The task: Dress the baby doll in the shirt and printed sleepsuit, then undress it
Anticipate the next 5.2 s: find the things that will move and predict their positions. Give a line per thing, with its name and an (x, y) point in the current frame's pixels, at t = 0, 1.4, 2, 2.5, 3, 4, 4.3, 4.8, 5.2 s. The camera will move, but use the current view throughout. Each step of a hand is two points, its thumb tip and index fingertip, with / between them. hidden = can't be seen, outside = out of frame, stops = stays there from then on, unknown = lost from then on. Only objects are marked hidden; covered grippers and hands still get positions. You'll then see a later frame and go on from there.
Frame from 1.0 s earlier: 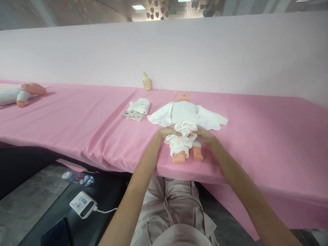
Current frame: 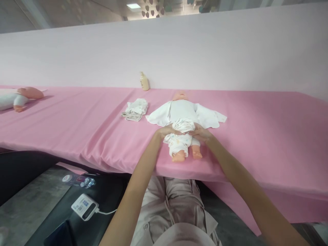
white printed baby pants: (181, 137) (181, 137) (177, 136) (189, 143) (181, 138) (186, 140) (189, 132) (189, 140) (190, 142)
left hand: (182, 135)/(185, 131) (182, 126)/(183, 129) (179, 127)/(173, 130) (183, 138)/(185, 142) (183, 133)/(181, 131) (189, 126)/(188, 123) (198, 139)/(198, 142) (184, 113)/(186, 115) (191, 127)/(184, 130)
right hand: (189, 135)/(186, 128) (200, 125)/(193, 122) (190, 130)/(188, 124) (188, 125)/(190, 116) (188, 128)/(186, 123) (189, 128)/(185, 126) (196, 117)/(194, 122) (195, 124)/(194, 122) (196, 125)/(200, 126)

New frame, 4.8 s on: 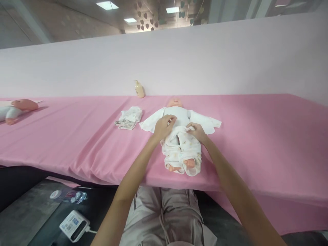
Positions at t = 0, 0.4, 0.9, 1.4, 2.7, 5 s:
white printed baby pants: (182, 149) (181, 152) (180, 152) (177, 152) (175, 145) (169, 141)
left hand: (176, 122)/(179, 124) (184, 135)/(177, 138) (184, 137)/(181, 136) (165, 137)/(163, 139) (158, 121)/(162, 121) (162, 119)/(163, 118)
right hand: (188, 131)/(187, 130) (189, 132)/(193, 134) (184, 134)/(185, 132) (185, 135)/(192, 137) (189, 120)/(188, 124) (188, 120)/(188, 122)

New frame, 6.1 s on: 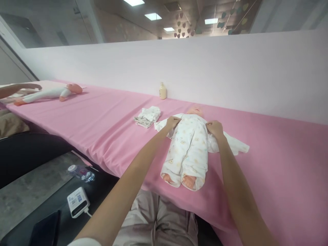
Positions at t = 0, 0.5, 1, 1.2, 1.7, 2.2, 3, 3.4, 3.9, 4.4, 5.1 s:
white printed baby pants: (188, 150) (189, 161) stops
white long-sleeved baby shirt: (212, 140) (210, 136) (209, 135) (198, 131) (194, 130) (191, 129) (196, 127) (194, 130) stops
left hand: (180, 120)/(181, 122) (170, 121)/(164, 119) (190, 119)/(188, 120) (196, 136)/(196, 135) (194, 139)/(197, 133) (193, 137)/(194, 135) (197, 115)/(196, 113) (194, 114)/(196, 113) (195, 116)/(197, 115) (194, 117)/(196, 116) (195, 116)/(195, 117)

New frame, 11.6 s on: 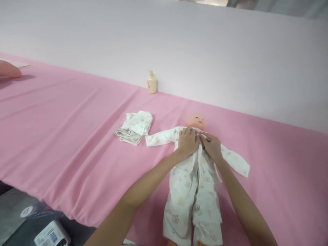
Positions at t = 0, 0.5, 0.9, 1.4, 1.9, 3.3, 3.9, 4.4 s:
white long-sleeved baby shirt: (197, 147) (196, 148) (196, 147) (198, 148) (198, 148) (198, 150) (200, 152) (199, 153)
left hand: (197, 136)/(197, 134) (196, 137)/(196, 133) (195, 137)/(195, 136) (195, 140)/(196, 141) (200, 141)/(199, 143) (198, 143)/(200, 145) (200, 157)/(199, 158) (198, 157)/(199, 160)
right hand: (201, 136)/(198, 133) (200, 138)/(196, 138) (200, 140)/(197, 140) (203, 142)/(201, 146) (206, 140)/(203, 140) (204, 142)/(203, 143) (206, 161)/(204, 159) (205, 163)/(201, 161)

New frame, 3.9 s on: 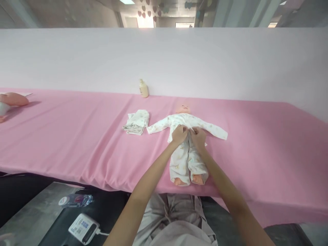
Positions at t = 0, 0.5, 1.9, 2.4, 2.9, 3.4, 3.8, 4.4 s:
right hand: (191, 129)/(190, 129) (190, 131)/(189, 131) (189, 140)/(187, 136) (205, 175)/(203, 168) (219, 183)/(216, 178) (186, 183)/(189, 171) (192, 173)/(190, 167) (186, 114)/(184, 114)

